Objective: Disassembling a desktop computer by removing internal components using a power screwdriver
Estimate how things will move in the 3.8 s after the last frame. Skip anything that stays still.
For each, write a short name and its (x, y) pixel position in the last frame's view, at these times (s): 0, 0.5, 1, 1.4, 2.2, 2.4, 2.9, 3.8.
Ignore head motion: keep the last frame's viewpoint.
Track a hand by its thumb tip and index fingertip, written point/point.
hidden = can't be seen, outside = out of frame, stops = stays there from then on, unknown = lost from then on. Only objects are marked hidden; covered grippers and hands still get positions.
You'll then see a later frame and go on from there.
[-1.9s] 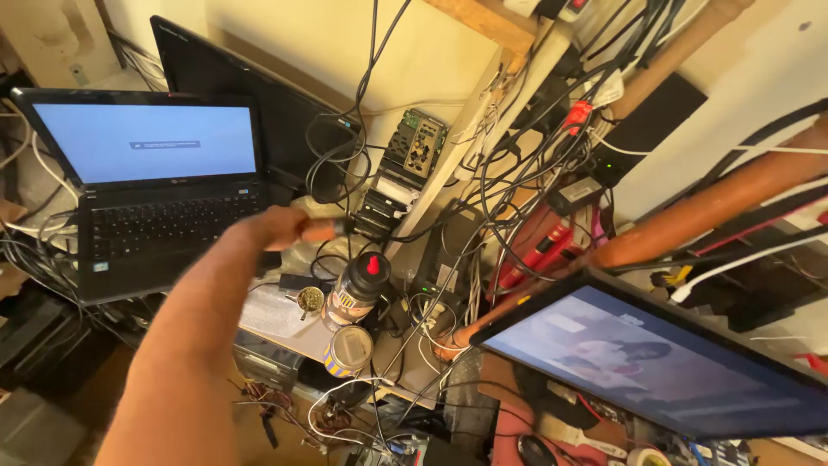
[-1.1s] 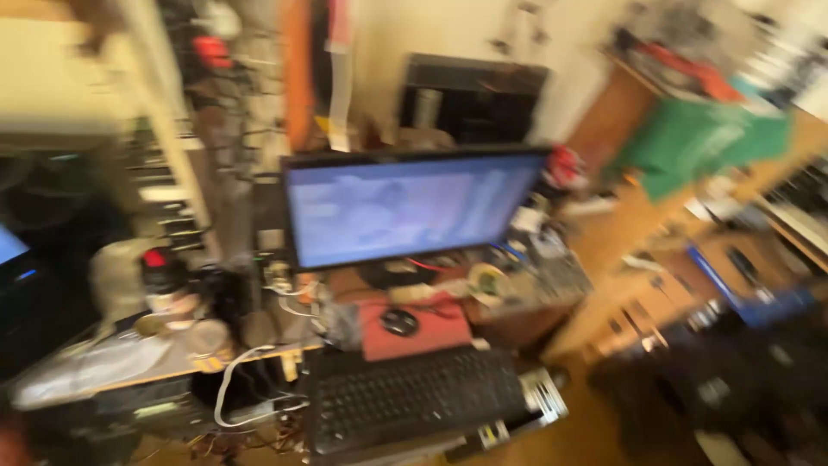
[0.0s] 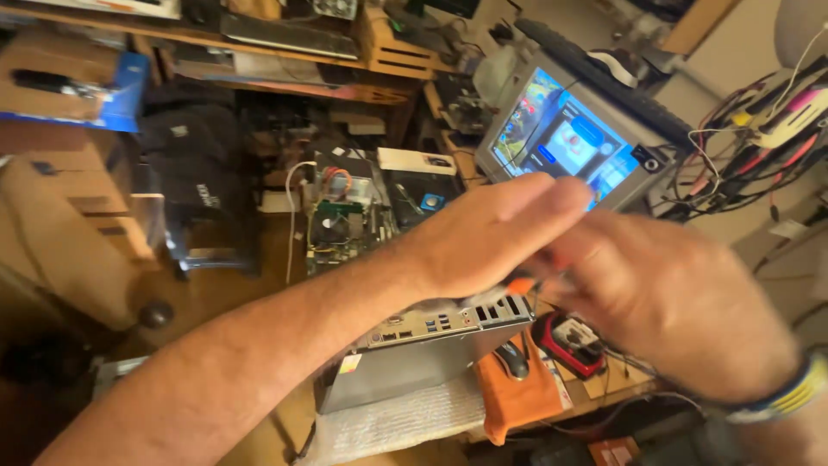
orange and black power screwdriver: (537, 274) (506, 199) (494, 194) (496, 192) (490, 193) (492, 192) (490, 193) (532, 188)
left hand: (562, 197)/(566, 242) (455, 265)/(469, 252) (453, 262)/(460, 258) (455, 262)/(460, 259) (451, 261)/(458, 260) (450, 262)/(462, 256) (421, 271)/(435, 278) (432, 274)/(434, 277)
right hand: (544, 283)/(558, 232) (537, 227)/(549, 172) (524, 221)/(532, 185) (523, 218)/(527, 180) (520, 219)/(515, 185) (520, 217)/(521, 188) (519, 218)/(517, 187) (563, 222)/(570, 150)

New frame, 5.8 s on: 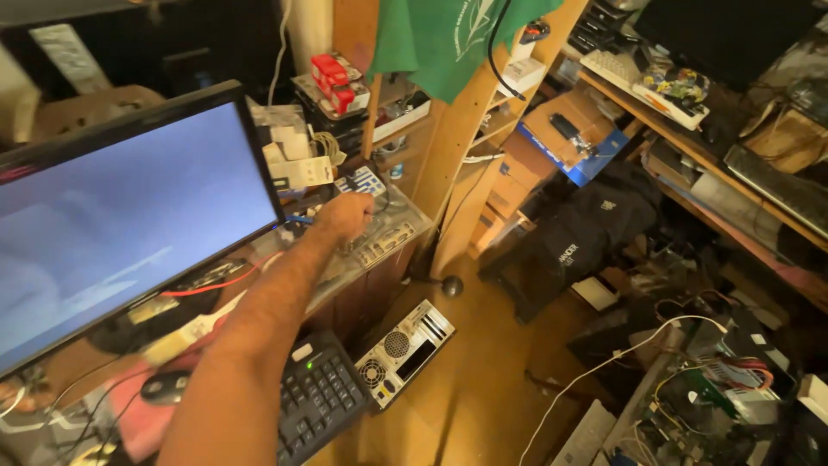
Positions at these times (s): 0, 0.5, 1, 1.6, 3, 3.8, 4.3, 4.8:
left hand: (370, 215)/(370, 215) (376, 219)/(375, 222) (634, 375)/(631, 355) outside outside outside outside outside

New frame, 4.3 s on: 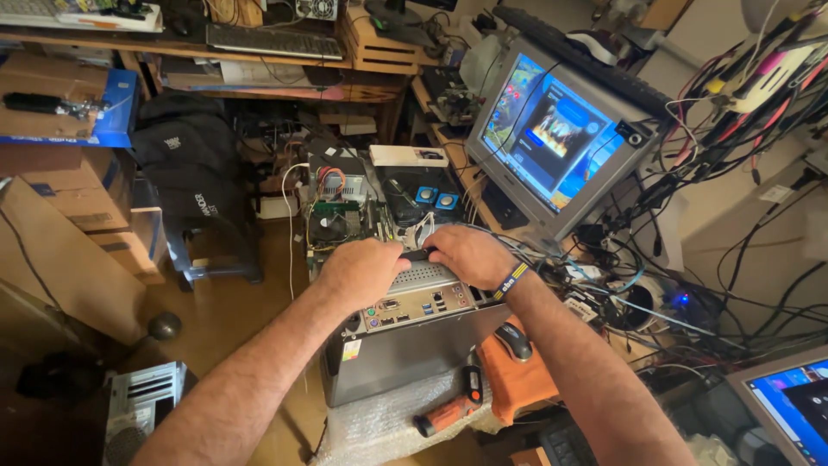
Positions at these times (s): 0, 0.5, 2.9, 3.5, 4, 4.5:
black computer side panel: (415, 255) (409, 245) hidden (95, 451) (92, 454) (69, 419)
left hand: (408, 264)/(392, 265) (395, 221)/(382, 222) (83, 456)/(78, 456) outside outside (87, 430)/(94, 440)
right hand: (426, 258)/(422, 244) (428, 223)/(420, 211) unknown

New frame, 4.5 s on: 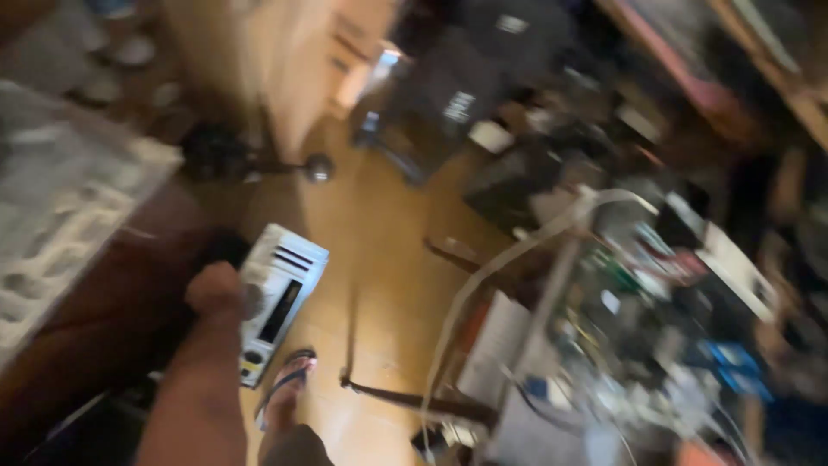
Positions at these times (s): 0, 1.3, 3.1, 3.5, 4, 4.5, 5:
left hand: (228, 279)/(227, 287) outside unknown

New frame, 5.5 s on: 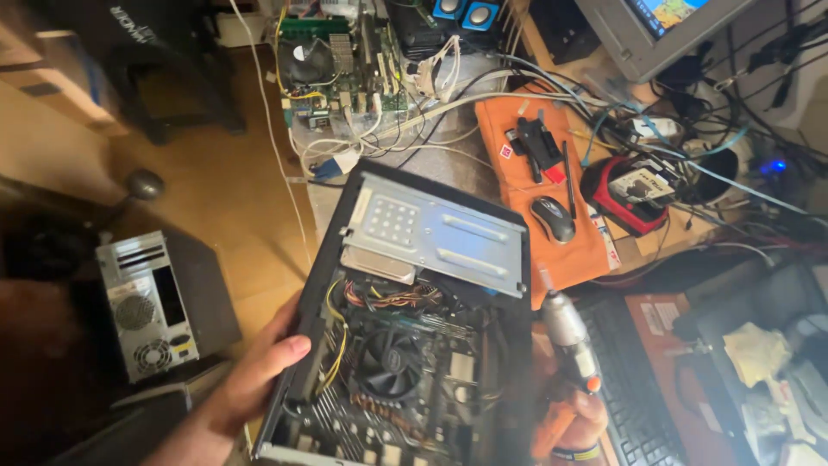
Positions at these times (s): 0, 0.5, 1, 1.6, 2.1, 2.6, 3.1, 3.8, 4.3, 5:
orange and black power screwdriver: (578, 366) (466, 383) (449, 369) (447, 362) (561, 361) (557, 365) (534, 364) (544, 372) (545, 362) (536, 342)
slim black desktop computer case: (408, 330) (362, 298) (370, 272) (380, 259) stops
black and blue SSD: (451, 328) (451, 328) (451, 328) (451, 328) (451, 328) (411, 288) (380, 302) (372, 302) stops
left hand: (307, 342)/(331, 291) (283, 254)/(322, 216) (324, 193)/(356, 179) (343, 182)/(355, 165) (372, 315)/(368, 293) (412, 292)/(398, 308) (370, 303)/(353, 305) (432, 337)/(447, 324) (432, 334)/(448, 322) (431, 334)/(443, 306)
right hand: (577, 391)/(567, 365) (461, 408)/(457, 358) (441, 379)/(441, 336) (446, 372)/(439, 332) (590, 395)/(556, 362) (585, 393)/(555, 359) (554, 370)/(546, 373) (557, 372)/(553, 374) (554, 363)/(526, 349) (516, 325)/(505, 327)

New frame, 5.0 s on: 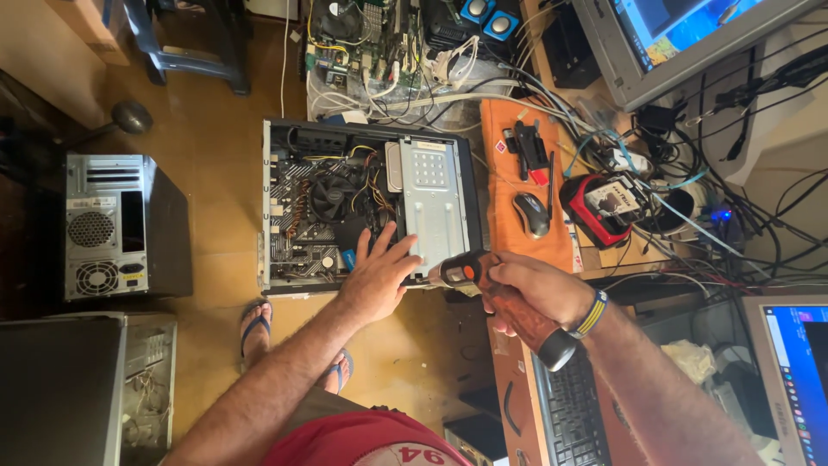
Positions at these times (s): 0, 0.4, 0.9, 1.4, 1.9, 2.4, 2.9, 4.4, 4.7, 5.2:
orange and black power screwdriver: (502, 293) (501, 295) (498, 295) (500, 295) (502, 296) (503, 295) (512, 288) (474, 140) stops
left hand: (399, 290)/(418, 263) (401, 290)/(417, 264) (411, 293)/(420, 271) (412, 290)/(420, 272) (415, 289)/(420, 275) (418, 287)/(418, 278) (422, 282)/(422, 277) (387, 146)/(396, 139) (395, 146)/(400, 133) (396, 146)/(400, 133)
right hand: (487, 273)/(475, 278) (483, 276)/(473, 279) (483, 280)/(469, 280) (485, 281)/(471, 280) (488, 282)/(471, 276) (486, 281)/(470, 281) (508, 269)/(496, 279) (477, 121)/(463, 126) stops

